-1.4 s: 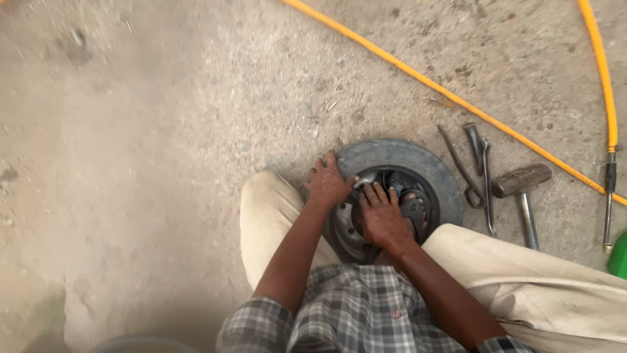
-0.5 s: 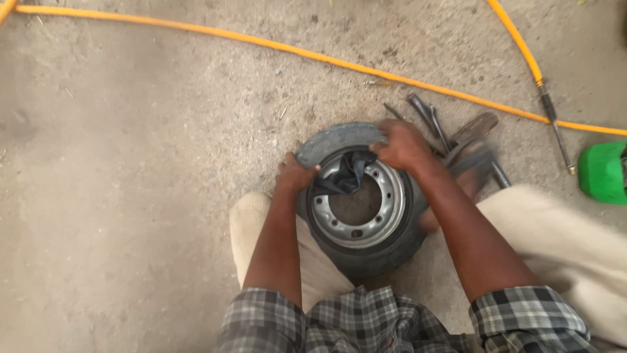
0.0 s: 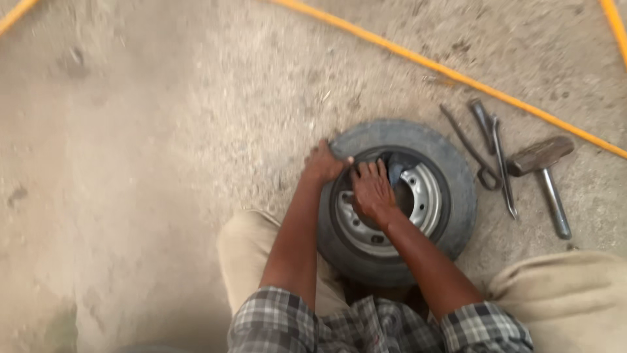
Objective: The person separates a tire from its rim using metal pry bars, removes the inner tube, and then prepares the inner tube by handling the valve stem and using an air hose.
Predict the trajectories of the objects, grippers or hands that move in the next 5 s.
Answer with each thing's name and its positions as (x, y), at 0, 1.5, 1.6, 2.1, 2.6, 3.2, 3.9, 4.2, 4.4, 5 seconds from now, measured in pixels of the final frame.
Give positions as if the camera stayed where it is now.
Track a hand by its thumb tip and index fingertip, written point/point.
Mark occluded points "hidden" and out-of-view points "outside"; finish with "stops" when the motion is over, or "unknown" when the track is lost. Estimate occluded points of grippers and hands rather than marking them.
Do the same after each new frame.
small tire on metal rim: (396, 202) (386, 180) (387, 183) (411, 203) (423, 221) (442, 242) (442, 229) (454, 233) (450, 222) (448, 234)
black rubber piece: (392, 169) hidden hidden hidden hidden hidden (437, 194) (434, 197) hidden hidden
left hand: (351, 162)/(323, 142) (367, 142)/(367, 140) (364, 141)/(371, 138) (391, 156)/(394, 143) (394, 192)/(382, 172) (420, 226)/(405, 197) (423, 227)/(412, 194) (433, 231)/(421, 193) (428, 213)/(418, 182) (421, 208)/(411, 184)
right hand: (358, 189)/(353, 166) (397, 142)/(387, 140) (393, 161)/(390, 146) (403, 198)/(412, 183) (436, 226)/(448, 215) (451, 219)/(466, 209) (448, 230)/(463, 222) (446, 235)/(462, 227) (448, 242)/(464, 233) (457, 199)/(475, 189)

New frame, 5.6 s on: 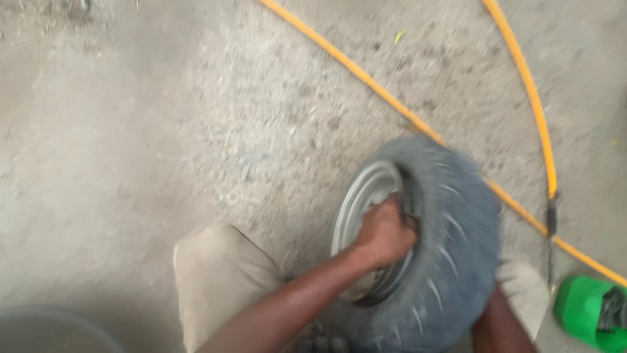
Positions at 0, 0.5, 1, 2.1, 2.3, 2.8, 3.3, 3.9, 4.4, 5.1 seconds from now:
small tire on metal rim: (415, 245) (419, 237) (407, 233) (401, 236) (404, 238) (410, 250) (404, 222) (409, 216) (418, 227) (404, 232)
left hand: (408, 218)/(394, 201) (413, 241)/(390, 201) (393, 237)/(385, 218) (390, 210)/(365, 183) (394, 212)/(379, 190) (395, 223)/(380, 199) (393, 221)/(381, 204) (403, 223)/(389, 208) (408, 225)/(392, 209) (393, 226)/(376, 198)
right hand: (423, 220)/(436, 214) (426, 235)/(440, 229) (412, 204)/(427, 199) (404, 205)/(418, 198) (410, 216)/(424, 208) (426, 214)/(444, 204) (419, 209)/(437, 197) (423, 202)/(441, 189) (426, 204)/(446, 189) (405, 234)/(424, 217)

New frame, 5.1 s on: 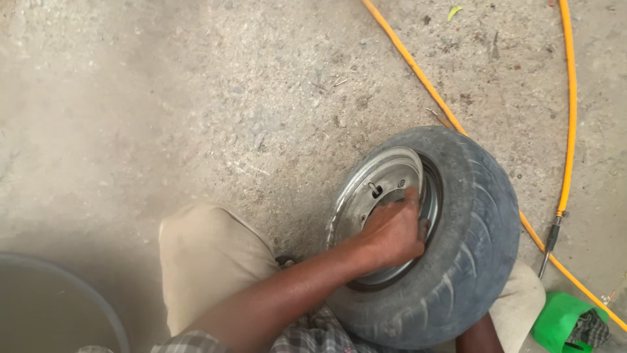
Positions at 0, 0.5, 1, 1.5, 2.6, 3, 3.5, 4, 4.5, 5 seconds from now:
small tire on metal rim: (423, 235) (424, 216) (364, 194) (400, 171) (427, 214) (436, 201) (427, 191) (436, 219) (435, 224) (412, 235)
black rubber piece: hidden hidden (444, 166) (384, 158) (457, 168) (481, 171) (434, 181) (392, 191) (397, 189) hidden
left hand: (420, 230)/(405, 196) (417, 225)/(399, 182) (400, 174)/(344, 115) (418, 174)/(388, 91) (414, 209)/(391, 175) (421, 192)/(403, 169) (413, 202)/(379, 175) (419, 225)/(398, 207) (423, 232)/(406, 212) (404, 200)/(393, 176)
right hand: (420, 235)/(442, 222) (433, 208)/(456, 192) (386, 178)/(410, 153) (377, 183)/(376, 169) (421, 221)/(423, 201) (418, 214)/(421, 196) (427, 209)/(432, 194) (414, 196)/(420, 182) (463, 196)/(466, 182) (428, 211)/(433, 197)

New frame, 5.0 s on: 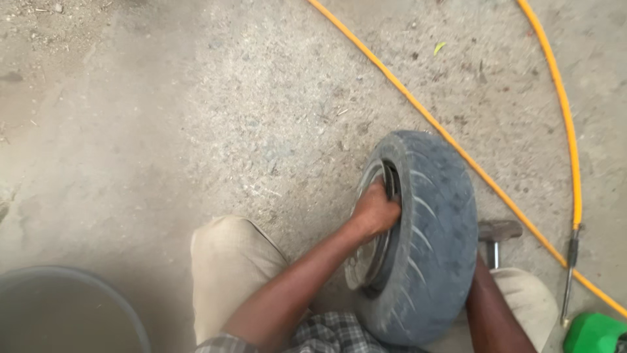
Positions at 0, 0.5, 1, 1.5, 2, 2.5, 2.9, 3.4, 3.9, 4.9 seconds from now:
small tire on metal rim: (413, 237) (427, 219) (429, 227) (424, 224) (404, 232) (413, 206) (407, 187) (388, 176) (434, 181) (489, 177)
black rubber piece: hidden hidden hidden hidden hidden (477, 138) (468, 157) (456, 183) (428, 124) hidden
left hand: (397, 200)/(388, 182) (420, 230)/(409, 194) (417, 243)/(408, 218) (410, 245)/(394, 210) (403, 189)/(396, 178) (407, 213)/(397, 188) (408, 215)/(391, 192) (381, 193)/(355, 172) (383, 198)/(371, 144) (467, 174)/(463, 107)
right hand: (430, 214)/(435, 203) (442, 225)/(448, 214) (441, 214)/(447, 204) (451, 196)/(456, 187) (431, 202)/(436, 193) (437, 197)/(441, 190) (438, 167)/(442, 161) (454, 234)/(487, 178) (466, 215)/(482, 140) (432, 309)/(430, 305)

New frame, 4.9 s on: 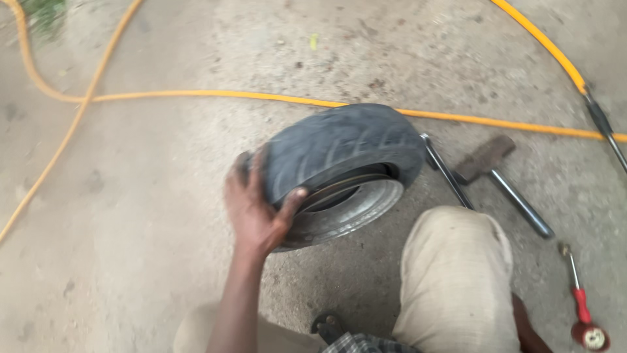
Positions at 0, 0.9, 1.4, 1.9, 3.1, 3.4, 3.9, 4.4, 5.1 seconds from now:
small tire on metal rim: (335, 176) (291, 190) (284, 191) (284, 190) (292, 177) (294, 175) (309, 161) (306, 164) (298, 180)
black rubber piece: hidden (199, 198) (196, 196) (196, 194) (205, 188) (208, 181) hidden hidden (214, 184)
flat metal pry bar: hidden (403, 236) (404, 250) (390, 240) (367, 219) (357, 201) (347, 196) (345, 197) (383, 215)
left hand: (308, 191)/(263, 146) (282, 182)/(241, 145) (283, 184)/(241, 145) (285, 183)/(241, 144) (290, 198)/(239, 135) (289, 185)/(239, 133) (301, 204)/(304, 191) (297, 172)/(298, 168) (297, 184)/(288, 183)
right hand: (477, 289)/(480, 283) (450, 292)/(455, 262) (461, 302)/(445, 280) (438, 267)/(405, 244) (389, 267)/(390, 230) (375, 248)/(377, 237) (370, 244)/(373, 233) (367, 243)/(373, 236) (410, 272)/(419, 254)

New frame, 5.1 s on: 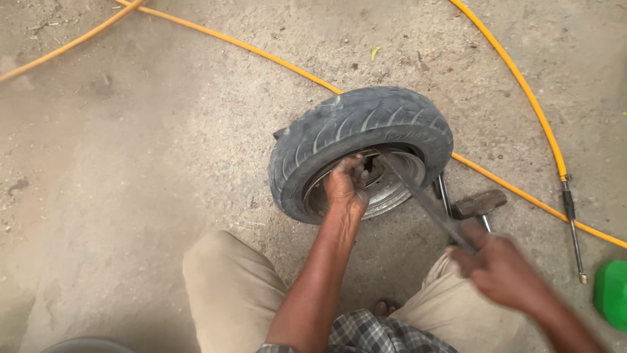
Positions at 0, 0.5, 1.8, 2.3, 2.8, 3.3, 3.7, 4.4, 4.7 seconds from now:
black rubber piece: (280, 133) (284, 132) (294, 130) (287, 138) (291, 130) (296, 122) stops
flat metal pry bar: (429, 204) (446, 190) (464, 185) (436, 199) (443, 193) (443, 200) (455, 205) (489, 183) (476, 177)
left hand: (358, 157)/(350, 155) (359, 164)/(353, 162) (366, 173)/(361, 168) (360, 172)/(355, 168) (359, 168)/(356, 164) (362, 171)/(357, 167) (363, 172)/(359, 167) (374, 167)/(370, 162) (375, 168)/(363, 162)
right hand: (446, 254)/(450, 244) (478, 227)/(471, 196) (513, 214)/(492, 188) (458, 221)/(447, 188) (469, 227)/(464, 201) (466, 230)/(461, 202) (479, 229)/(478, 205) (522, 204)/(513, 184) (510, 205)/(500, 181)

